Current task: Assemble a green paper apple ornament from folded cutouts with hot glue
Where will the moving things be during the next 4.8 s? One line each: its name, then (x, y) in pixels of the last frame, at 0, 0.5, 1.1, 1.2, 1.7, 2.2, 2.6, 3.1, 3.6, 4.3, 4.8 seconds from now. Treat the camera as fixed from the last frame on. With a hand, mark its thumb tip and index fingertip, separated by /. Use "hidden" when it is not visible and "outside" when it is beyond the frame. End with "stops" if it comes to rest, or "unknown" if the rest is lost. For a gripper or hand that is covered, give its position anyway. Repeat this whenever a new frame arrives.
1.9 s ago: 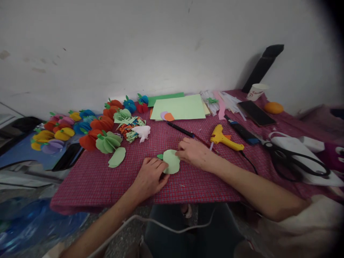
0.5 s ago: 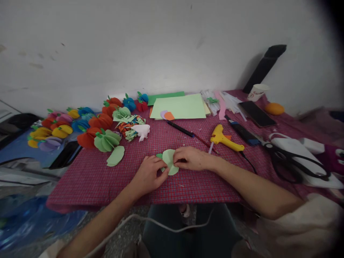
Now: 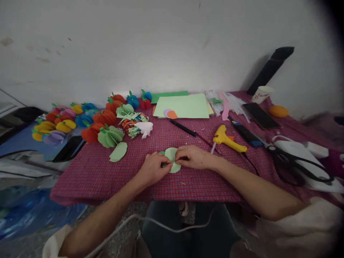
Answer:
yellow hot glue gun: (224, 138) (224, 138) (224, 138) (224, 138) (221, 137) (234, 147) (205, 170) (197, 170) (196, 169) (202, 167) (192, 169)
right hand: (178, 162)/(177, 164) (179, 161)/(175, 162) (207, 169)/(203, 173) (224, 147)/(219, 148) (230, 147)/(224, 134) (229, 162)/(227, 159) (201, 184)/(201, 187) (192, 183)/(194, 181) (190, 181)/(191, 176) (197, 180)/(199, 178) (187, 180)/(187, 172)

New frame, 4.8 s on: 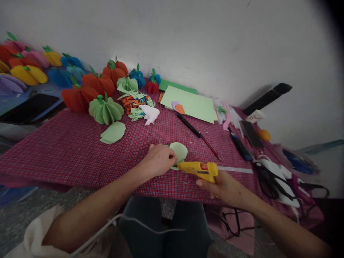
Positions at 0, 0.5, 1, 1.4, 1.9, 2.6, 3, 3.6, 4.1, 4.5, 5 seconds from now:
yellow hot glue gun: (202, 171) (212, 172) (214, 170) (213, 167) (212, 173) (213, 169) (213, 167) (206, 171) (210, 172) (247, 168) (248, 171)
left hand: (176, 157)/(171, 165) (177, 157)/(171, 164) (178, 157)/(173, 163) (178, 157)/(174, 163) (178, 157)/(173, 164) (178, 157)/(174, 163) (178, 157)/(172, 164) (177, 157)/(173, 164) (178, 157)/(173, 163) (175, 168)/(180, 168) (172, 168)/(185, 165)
right hand: (198, 182)/(192, 172) (206, 183)/(200, 176) (209, 182)/(203, 175) (208, 177)/(205, 173) (207, 183)/(201, 177) (208, 179)/(203, 172) (207, 176)/(205, 172) (202, 182)/(195, 172) (206, 183)/(200, 176) (237, 178)/(237, 188) (242, 181)/(238, 187)

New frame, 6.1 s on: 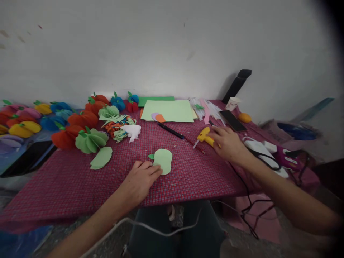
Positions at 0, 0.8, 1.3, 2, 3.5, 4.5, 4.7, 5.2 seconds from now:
light green paper apple with leaf: (163, 161) (163, 161) (158, 167) (173, 139) (178, 132) stops
left hand: (153, 176)/(164, 172) (145, 171)/(159, 164) (139, 151)/(144, 139) (163, 140)/(160, 126) (169, 142)/(168, 139) (168, 142)/(165, 142) stops
right hand: (209, 145)/(203, 139) (183, 157)/(172, 152) (164, 157)/(163, 153) (180, 136)/(175, 135) (187, 129)/(184, 131) (182, 137)/(179, 136) (182, 139)/(177, 137) (183, 139)/(176, 138)

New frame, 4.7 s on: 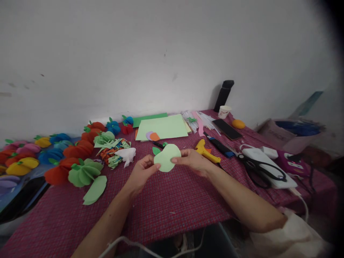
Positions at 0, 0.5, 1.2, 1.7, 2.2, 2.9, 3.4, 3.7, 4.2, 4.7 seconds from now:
light green paper apple with leaf: (167, 158) (166, 157) (139, 145) (142, 146) (112, 140) (146, 145) (158, 150) (158, 155) (164, 164) (160, 164)
left hand: (159, 165)/(158, 164) (159, 164)/(156, 163) (136, 155)/(134, 153) (137, 156)/(136, 153) (116, 148)/(111, 153) (143, 155)/(141, 154) (152, 160)/(151, 158) (156, 161)/(156, 153) (163, 168)/(163, 164) (159, 162)/(160, 161)
right hand: (174, 161)/(170, 159) (174, 162)/(168, 160) (238, 127)/(232, 113) (160, 178)/(155, 167) (231, 147)/(225, 145) (172, 151)/(170, 146) (166, 153)/(165, 153) (166, 158)/(164, 154) (167, 155)/(167, 155) (164, 157)/(164, 159)

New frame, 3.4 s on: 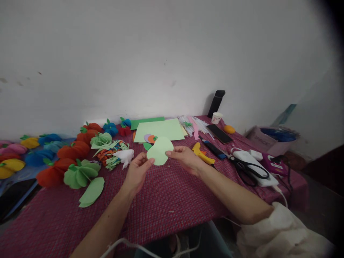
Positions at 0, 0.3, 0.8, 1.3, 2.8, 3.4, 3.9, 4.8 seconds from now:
light green paper apple with leaf: (160, 150) (160, 155) (165, 164) (161, 163) (162, 168) (166, 159) (161, 156) (161, 156)
left hand: (154, 160)/(152, 158) (157, 161)/(157, 153) (163, 168)/(163, 165) (160, 162)/(160, 162) (162, 165)/(159, 168) (152, 154)/(161, 155) (157, 161)/(157, 161) (153, 159)/(150, 158)
right hand: (167, 153)/(166, 153) (168, 157)/(165, 154) (168, 155)/(168, 155) (166, 157)/(165, 159) (168, 159)/(167, 162) (174, 149)/(172, 152) (171, 156)/(167, 151) (171, 162)/(168, 149)

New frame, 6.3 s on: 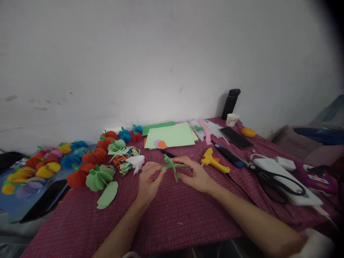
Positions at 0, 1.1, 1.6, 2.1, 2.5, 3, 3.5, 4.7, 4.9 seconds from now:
light green paper apple with leaf: (173, 166) (174, 168) (170, 169) (171, 169) (172, 169) (170, 170) (169, 176) stops
left hand: (165, 171)/(166, 169) (165, 170)/(161, 161) (162, 168)/(164, 165) (160, 169)/(167, 163) (162, 169)/(166, 163) (167, 171)/(168, 171) (167, 174)/(165, 163) (169, 176)/(169, 176) (169, 176)/(170, 176)
right hand: (179, 175)/(172, 160) (178, 170)/(174, 164) (179, 171)/(175, 160) (181, 165)/(178, 157) (180, 164)/(178, 157) (177, 168)/(177, 169) (175, 174)/(171, 173) (172, 185)/(175, 176) (172, 187)/(175, 176)

